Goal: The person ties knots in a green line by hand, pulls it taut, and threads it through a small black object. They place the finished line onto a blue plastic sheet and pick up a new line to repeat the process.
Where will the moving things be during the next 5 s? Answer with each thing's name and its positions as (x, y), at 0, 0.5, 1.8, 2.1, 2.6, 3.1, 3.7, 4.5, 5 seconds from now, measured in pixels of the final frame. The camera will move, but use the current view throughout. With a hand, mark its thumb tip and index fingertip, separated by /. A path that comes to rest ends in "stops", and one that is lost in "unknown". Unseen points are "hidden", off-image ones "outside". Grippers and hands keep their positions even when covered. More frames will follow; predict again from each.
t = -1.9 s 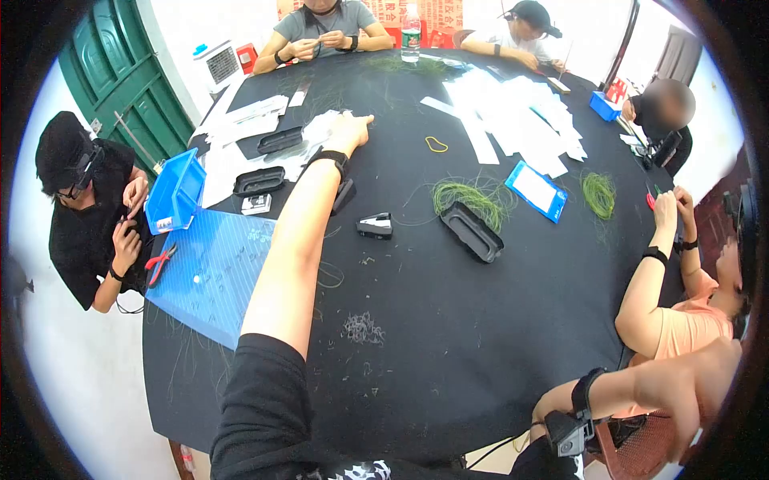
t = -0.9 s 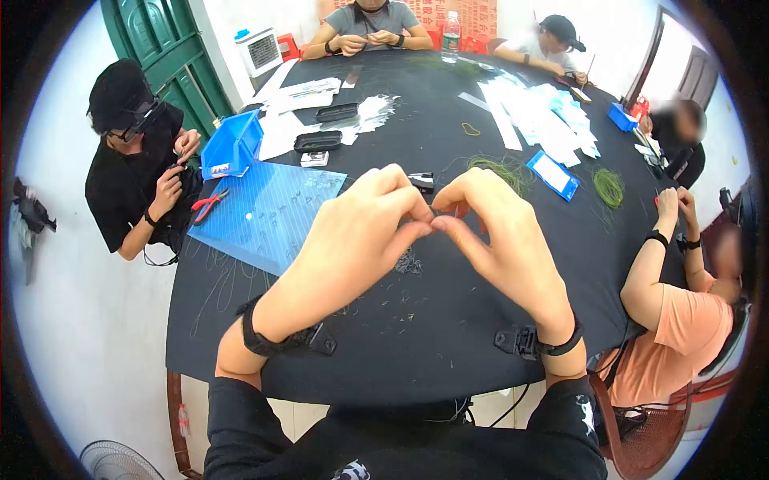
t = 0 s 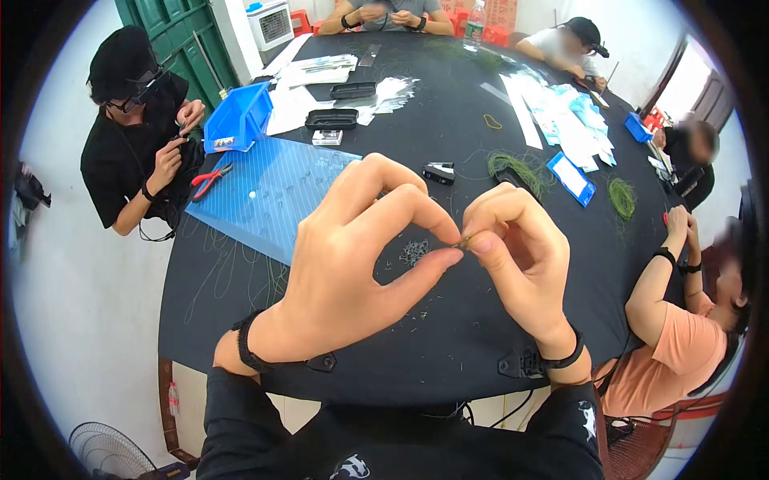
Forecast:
thin green line: (464, 244) (462, 251) (702, 235) (672, 250) (592, 280) (468, 344) (478, 350) (458, 281) (431, 290)
small black swivel: hidden hidden hidden hidden (447, 282) (456, 311) hidden hidden (477, 288)
left hand: (434, 254)/(437, 232) (420, 256)/(429, 240) (430, 297)/(439, 290) (394, 296)/(424, 284) (437, 281)/(438, 273) (446, 325)/(439, 308) (465, 336)/(471, 250) (456, 283)/(462, 261) (443, 285)/(455, 270)
right hand: (467, 240)/(470, 229) (464, 248)/(471, 241) (702, 245)/(700, 211) (719, 290)/(717, 263) (594, 272)/(605, 263) (470, 317)/(473, 294) (481, 283)/(483, 276) (482, 279)/(477, 274) (491, 293)/(485, 284)

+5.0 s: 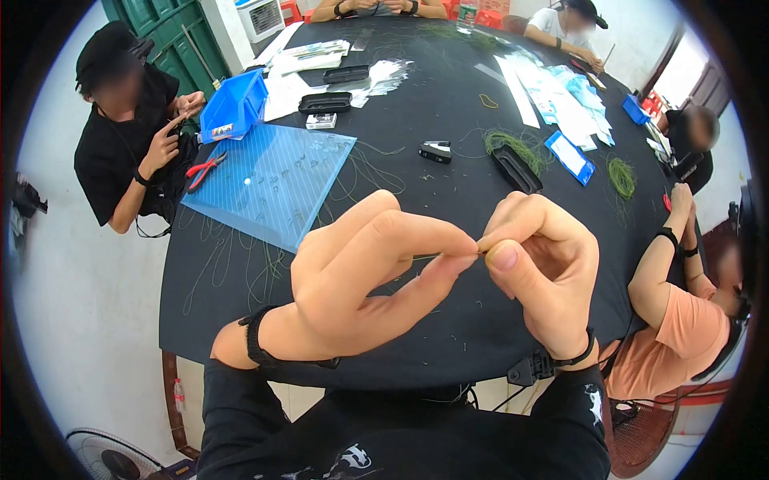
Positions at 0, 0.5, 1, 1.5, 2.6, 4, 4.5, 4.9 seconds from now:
thin green line: (430, 256) (424, 271) (379, 236) (400, 246) (517, 247) (500, 255) (504, 264) (502, 264)
small black swivel: (479, 252) (481, 267) (447, 229) (463, 246) (459, 243) hidden hidden hidden
left hand: (443, 252)/(455, 232) (446, 269)/(450, 248) (410, 231)/(402, 210) (429, 249)/(419, 223) (425, 246)/(420, 221) (446, 278)/(475, 274) (447, 283)/(472, 276) (448, 276)/(473, 269)
right hand: (494, 256)/(488, 248) (495, 269)/(485, 249) (493, 273)/(474, 303) (415, 323)/(403, 330) (733, 234)/(739, 212) (540, 242)/(525, 214) (566, 233)/(520, 196) (560, 236)/(513, 204)

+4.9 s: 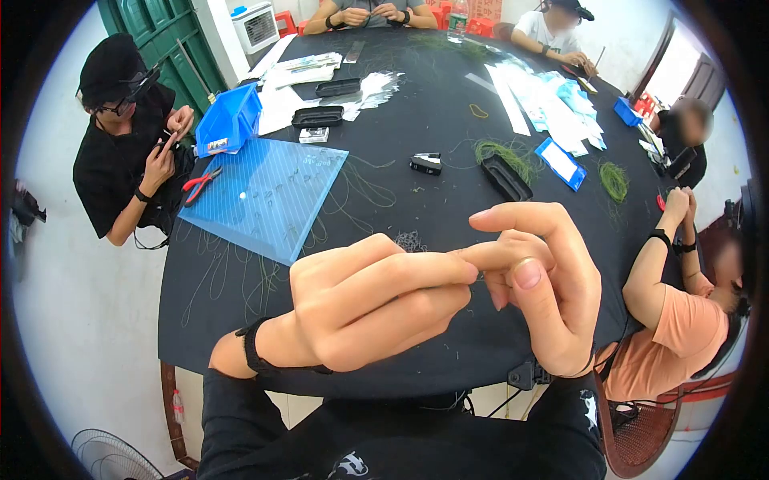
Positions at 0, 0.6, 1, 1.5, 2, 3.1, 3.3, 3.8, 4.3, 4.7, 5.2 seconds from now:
thin green line: (481, 277) (464, 287) (467, 295) (460, 277) (459, 287) (463, 296) (463, 300) (432, 275) (422, 299) (414, 304) (453, 313)
small black swivel: hidden hidden hidden hidden hidden (466, 296) (466, 299) (435, 278) (429, 275) (433, 267) (443, 279)
left hand: (432, 289)/(453, 282) (436, 291)/(438, 295) (431, 298)/(422, 306) (426, 287)/(421, 289) (430, 292)/(429, 294) (428, 297)/(431, 300) (434, 294)/(434, 300) (402, 279)/(393, 276) (410, 279)/(391, 273) (417, 279)/(389, 268) (412, 285)/(407, 278)
right hand: (532, 251)/(490, 220) (479, 275)/(472, 239) (662, 144)/(679, 139) (618, 169)/(609, 156) (466, 280)/(449, 267) (471, 296)/(483, 289) (471, 295)/(483, 293) (429, 276)/(436, 263) (422, 310)/(433, 288) (409, 311)/(422, 293) (459, 320)/(462, 314)

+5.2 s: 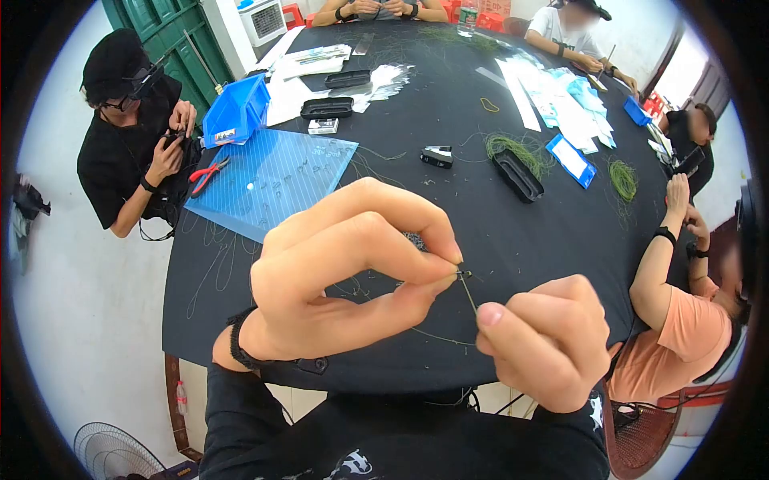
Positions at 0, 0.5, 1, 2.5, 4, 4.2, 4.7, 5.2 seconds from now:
thin green line: (473, 310) (482, 288) (464, 284) (480, 280) (467, 323) (448, 341) (455, 360) (446, 359)
small black swivel: (464, 274) (478, 312) (467, 260) (472, 260) (480, 307) (469, 299) (475, 317) (478, 305)
left hand: (431, 279)/(428, 273) (435, 308)/(445, 309) (429, 266)/(438, 262) (435, 256)/(445, 263) (449, 298)/(448, 306) (443, 283)/(430, 292) (461, 300)/(440, 304) (453, 294)/(444, 296)
right hand: (477, 317)/(484, 311) (500, 251)/(499, 242) (444, 329)/(458, 306) (489, 297)/(495, 289) (471, 248)/(476, 239) (449, 280)/(460, 268) (430, 295)/(438, 286) (422, 305)/(430, 294)

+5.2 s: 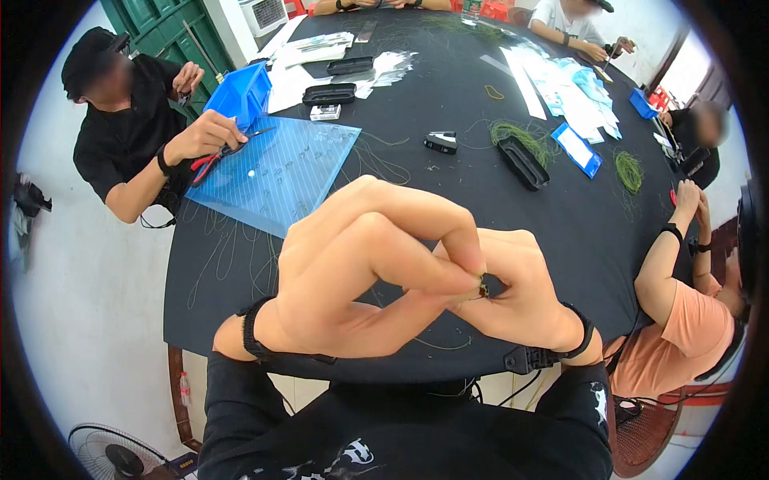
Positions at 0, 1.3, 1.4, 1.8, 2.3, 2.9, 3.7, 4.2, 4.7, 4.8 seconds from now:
thin green line: (449, 347) (455, 354) (455, 354) (474, 278) (491, 302) (492, 305) (452, 220) (484, 296) (485, 308) (485, 310)
small black swivel: (484, 289) (480, 287) (480, 286) (479, 276) (494, 300) (495, 304) (455, 219) (486, 295) (488, 307) (487, 308)
left hand: (457, 278)/(448, 278) (453, 269)/(445, 278) (454, 269)/(438, 281) (447, 259)/(434, 274) (472, 297)/(451, 301) (477, 298)/(452, 303) (429, 217)/(427, 216) (462, 292)/(446, 299) (465, 302)/(433, 313) (466, 300)/(434, 315)
right hand: (425, 290)/(433, 278) (428, 297)/(440, 282) (428, 297)/(442, 282) (468, 261)/(462, 234) (547, 403)/(563, 356) (543, 412)/(548, 363) (500, 350)/(515, 312) (552, 403)/(546, 349) (547, 418)/(539, 361) (541, 418)/(537, 360)

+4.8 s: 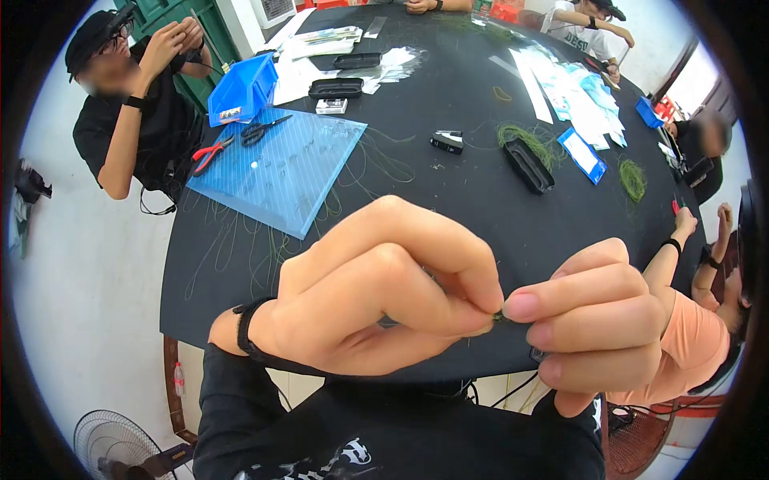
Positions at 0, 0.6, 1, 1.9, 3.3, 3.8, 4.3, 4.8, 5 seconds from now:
thin green line: (497, 317) (502, 317) (502, 316) (494, 323) (476, 278) (484, 325) (498, 303) stops
small black swivel: (500, 314) (504, 315) (504, 314) (499, 324) (488, 275) (497, 295) stops
left hand: (476, 305)/(447, 321) (477, 306)/(452, 323) (480, 307)/(453, 318) (475, 313)/(438, 322) (460, 268)/(441, 277) (465, 287)/(446, 295) (481, 302)/(452, 303) stops
right hand: (548, 426)/(546, 368) (547, 423)/(550, 378) (548, 421)/(546, 377) (527, 297)/(505, 262) (452, 325)/(456, 292) (521, 339)/(519, 299) (536, 443)/(543, 373) (542, 452)/(548, 379) (540, 444)/(536, 369)

